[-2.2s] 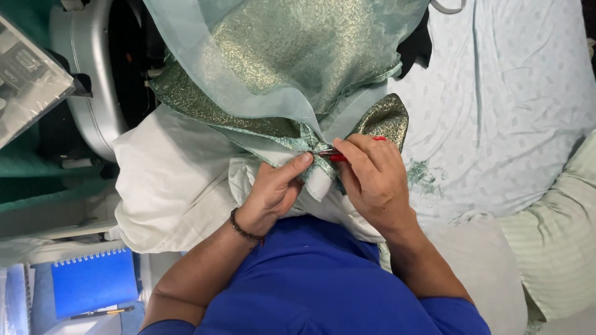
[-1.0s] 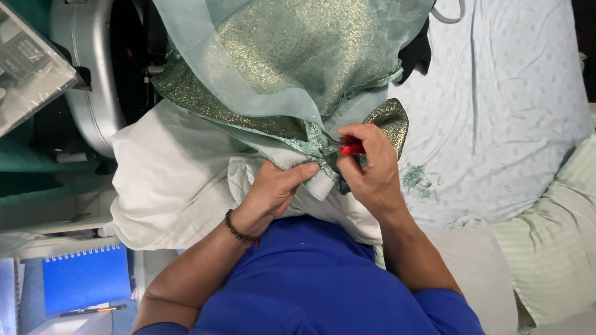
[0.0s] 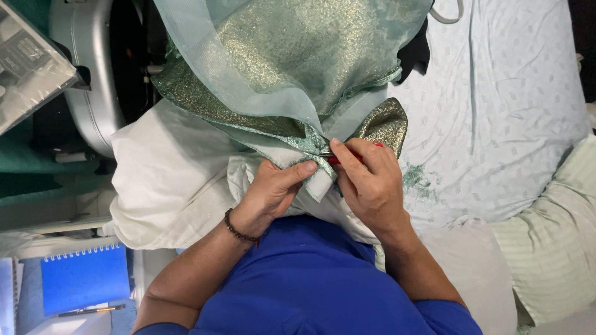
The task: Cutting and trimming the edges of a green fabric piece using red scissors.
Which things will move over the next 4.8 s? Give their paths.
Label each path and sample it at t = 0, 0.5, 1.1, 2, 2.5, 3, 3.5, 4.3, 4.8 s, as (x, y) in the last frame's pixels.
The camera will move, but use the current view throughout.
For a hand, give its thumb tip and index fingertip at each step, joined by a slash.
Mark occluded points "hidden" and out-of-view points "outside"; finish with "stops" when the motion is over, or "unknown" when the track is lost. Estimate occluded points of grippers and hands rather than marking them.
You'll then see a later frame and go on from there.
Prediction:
left hand: (319, 163)/(316, 139) (319, 161)/(316, 140) (319, 161)/(316, 143) (320, 167)/(318, 146) (317, 164)/(315, 146) (316, 163)/(316, 145) (320, 161)/(318, 145) (321, 164)/(319, 147) (323, 174)/(322, 151)
right hand: (339, 157)/(333, 140) (339, 157)/(333, 140) (338, 158)/(329, 142) (336, 145)/(333, 127) (337, 157)/(332, 140) (336, 156)/(331, 140) (336, 158)/(329, 141) (334, 157)/(338, 131) (336, 145)/(336, 121)

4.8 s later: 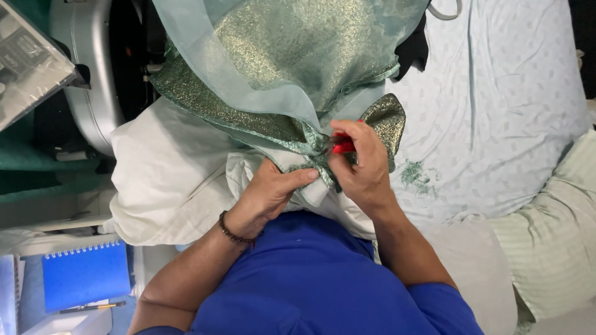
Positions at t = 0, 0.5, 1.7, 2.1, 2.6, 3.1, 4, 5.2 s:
green and gold fabric: (282, 76) (282, 79) (231, 78) (275, 92) (277, 95) (278, 89) (285, 81) (281, 84)
red scissors: (345, 144) (361, 160) (431, 138) (426, 162) (329, 177) (346, 159) (353, 166) (342, 160)
left hand: (322, 172)/(320, 150) (317, 173)/(313, 131) (252, 167)/(248, 134) (280, 171)/(281, 158) (248, 159)/(266, 151) (258, 199)/(269, 162) (307, 146)/(302, 141) (307, 158)/(306, 145)
right hand: (334, 143)/(334, 118) (331, 159)/(330, 153) (416, 134)/(416, 136) (406, 156)/(403, 155) (313, 177)/(315, 148) (327, 160)/(319, 137) (322, 161)/(322, 142) (339, 166)/(336, 141)

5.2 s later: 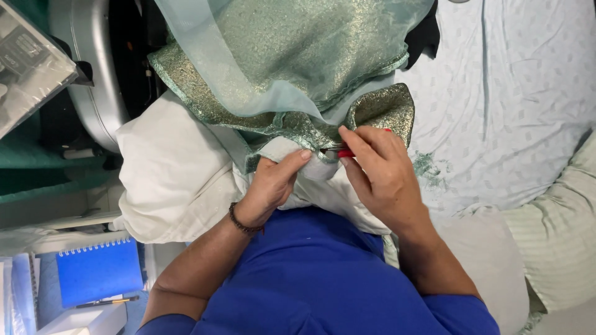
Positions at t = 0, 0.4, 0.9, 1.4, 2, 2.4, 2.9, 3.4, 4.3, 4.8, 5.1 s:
red scissors: (347, 151) (343, 153) (343, 156) (343, 155) (344, 156) (347, 156) (350, 161) (372, 160) (452, 155) (364, 170) (360, 164)
left hand: (313, 149)/(311, 135) (314, 150)/(312, 138) (314, 152)/(313, 136) (315, 154)/(314, 136) (314, 154)/(314, 138) (317, 157)/(316, 142) (317, 161)/(318, 146) (318, 164)/(324, 148) (312, 160)/(320, 159) (318, 168)/(329, 158) (316, 167)/(323, 166)
right hand: (344, 156)/(341, 130) (338, 158)/(335, 136) (340, 157)/(339, 132) (339, 156)/(337, 138) (339, 158)/(336, 139) (342, 158)/(343, 134) (338, 144)/(332, 126) (348, 157)/(351, 137) (428, 140)/(429, 141) (336, 169)/(332, 162) (332, 168)/(333, 169)

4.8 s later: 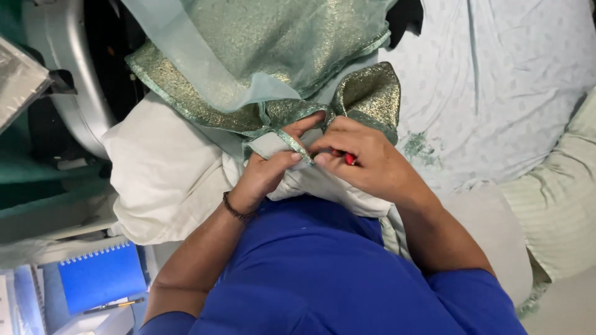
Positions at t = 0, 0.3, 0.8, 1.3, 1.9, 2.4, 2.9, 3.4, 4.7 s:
green and gold fabric: (264, 63) (258, 66) (259, 67) (278, 71) (300, 49) (306, 50) (310, 54) (330, 61) (299, 50)
red scissors: (347, 157) (343, 151) (417, 149) (447, 141) (408, 122) (381, 125) (423, 125) (478, 131) (453, 93)
left hand: (301, 158)/(312, 147) (299, 157)/(307, 156) (304, 153)/(307, 134) (295, 187)/(306, 182) (380, 102)/(382, 105) (386, 104)/(390, 108) (385, 109)/(389, 114) (400, 120)/(412, 106) (188, 70)/(198, 58)
right hand: (318, 158)/(313, 151) (314, 157)/(316, 159) (386, 150)/(384, 151) (414, 142)/(409, 147) (391, 129)/(389, 105) (368, 134)/(368, 111) (389, 128)/(396, 99) (458, 117)/(458, 120) (425, 90)/(425, 70)

